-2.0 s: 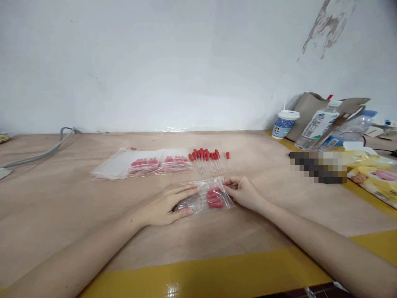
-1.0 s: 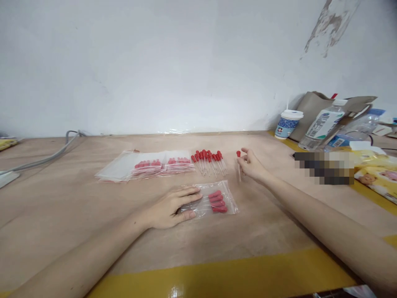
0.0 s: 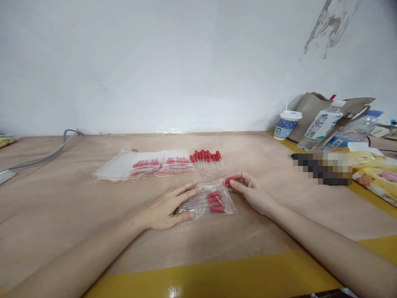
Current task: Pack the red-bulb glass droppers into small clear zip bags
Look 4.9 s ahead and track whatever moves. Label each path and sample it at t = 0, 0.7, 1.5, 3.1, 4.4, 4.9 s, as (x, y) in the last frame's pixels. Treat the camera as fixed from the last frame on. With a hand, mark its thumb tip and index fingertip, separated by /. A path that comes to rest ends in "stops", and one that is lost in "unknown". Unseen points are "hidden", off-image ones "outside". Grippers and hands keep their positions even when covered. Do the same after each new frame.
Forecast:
clear zip bag of droppers: (209, 199) (209, 198) (209, 199) (238, 160) stops
red-bulb glass dropper: (223, 184) (210, 188) hidden hidden hidden hidden
red-bulb glass dropper: hidden hidden hidden hidden (234, 173) (225, 190)
left hand: (193, 215)/(201, 189) (193, 215)/(202, 188) (193, 216)/(193, 201) unknown
right hand: (231, 180)/(232, 179) (219, 185)/(223, 186) (218, 190)/(220, 193) (230, 164)/(230, 165) (232, 170)/(238, 160) (236, 195)/(237, 190)

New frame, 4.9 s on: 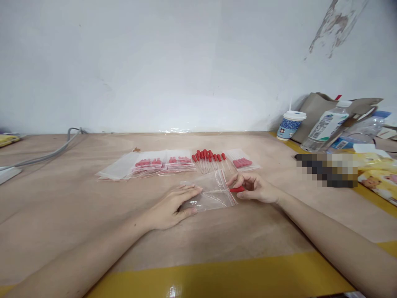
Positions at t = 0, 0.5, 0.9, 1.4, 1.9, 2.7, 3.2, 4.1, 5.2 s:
red-bulb glass dropper: (227, 190) (225, 190) (218, 195) (218, 196) (217, 197) (213, 198) (214, 200) stops
red-bulb glass dropper: (225, 161) (225, 161) (225, 161) (225, 161) (225, 161) (225, 161) (234, 158) (233, 181) (211, 197)
left hand: (197, 211)/(206, 190) (197, 210)/(205, 190) (198, 210)/(205, 191) (197, 210)/(205, 193) (197, 210)/(205, 192) (196, 210)/(195, 204) (194, 206)/(203, 200) (195, 207)/(204, 191) (196, 207)/(204, 194)
right hand: (238, 195)/(240, 190) (234, 195)/(233, 191) (225, 194)/(223, 194) (222, 195)/(223, 194) (226, 187)/(231, 189) (229, 163)/(229, 163) (228, 159)/(235, 146) (239, 173)/(242, 172) (229, 173)/(230, 174)

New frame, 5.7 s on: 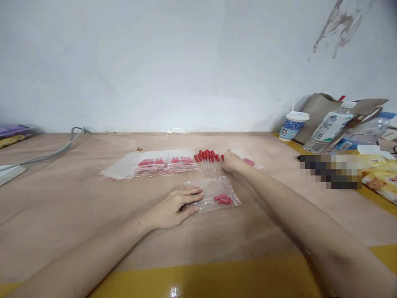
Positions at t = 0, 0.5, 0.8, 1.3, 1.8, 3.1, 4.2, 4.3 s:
red-bulb glass dropper: (233, 167) (243, 171) (227, 184) (221, 193) (212, 194) stops
red-bulb glass dropper: hidden hidden hidden hidden (219, 163) (236, 162) (228, 183) (228, 186)

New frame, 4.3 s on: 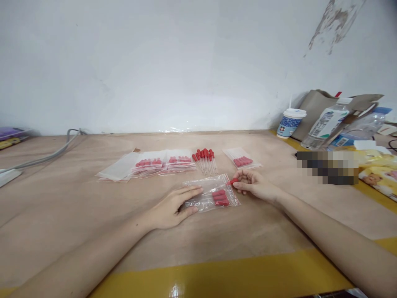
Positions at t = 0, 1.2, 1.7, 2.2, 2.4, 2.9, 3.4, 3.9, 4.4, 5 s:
red-bulb glass dropper: (226, 185) (208, 189) (209, 189) (208, 190) (208, 189) (211, 192) (211, 192) (211, 192) hidden hidden
red-bulb glass dropper: hidden (213, 160) (213, 160) (230, 159) (238, 159) (236, 176) (227, 182) (221, 186) (213, 189) (211, 187)
right hand: (232, 185)/(235, 180) (226, 183)/(229, 173) (213, 160)/(215, 157) unknown

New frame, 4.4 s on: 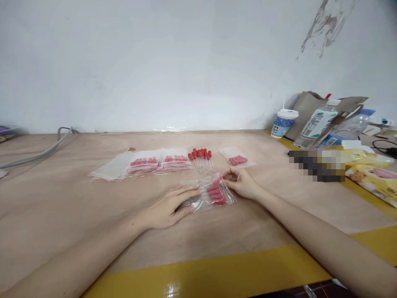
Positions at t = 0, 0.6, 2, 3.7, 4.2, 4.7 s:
small clear zip bag: (208, 193) (206, 191) (241, 148) (231, 158) stops
small clear zip bag: hidden hidden hidden (113, 167) (190, 210) (205, 219)
red-bulb glass dropper: hidden hidden hidden (217, 153) (235, 170) (232, 173)
left hand: (193, 208)/(204, 192) (193, 206)/(203, 192) (193, 206)/(201, 192) (114, 169)/(109, 166) (173, 186)/(179, 189) (207, 223)/(205, 203)
right hand: (220, 183)/(222, 179) (220, 179)/(222, 178) (250, 147)/(247, 146) (215, 154)/(214, 154) (231, 167)/(237, 155) (230, 167)/(237, 159)

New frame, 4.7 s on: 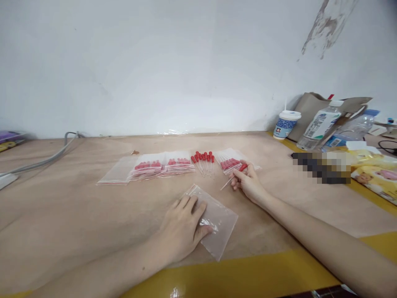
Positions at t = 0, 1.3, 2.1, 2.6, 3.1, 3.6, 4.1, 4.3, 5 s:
small clear zip bag: (233, 161) (233, 161) (233, 161) (233, 161) (233, 161) (233, 161) (233, 161) (235, 161) (243, 162)
small clear zip bag: (210, 222) (203, 211) (204, 205) (205, 203) (209, 198) stops
red-bulb glass dropper: (235, 175) (230, 178) (218, 196) (217, 198) (215, 196) (212, 199) (211, 203) stops
left hand: (211, 225)/(209, 205) (204, 226)/(212, 202) (201, 222)/(208, 200) (199, 218)/(208, 199) (200, 215)/(206, 198) (197, 209)/(203, 189) (193, 210)/(203, 197) (193, 212)/(203, 197) unknown
right hand: (233, 169)/(240, 161) (229, 172)/(233, 164) (225, 197)/(226, 191) (224, 197)/(226, 193) (223, 187)/(222, 191) (224, 188)/(231, 190) (229, 178)/(226, 172) (231, 172)/(233, 176) (222, 159)/(222, 161)

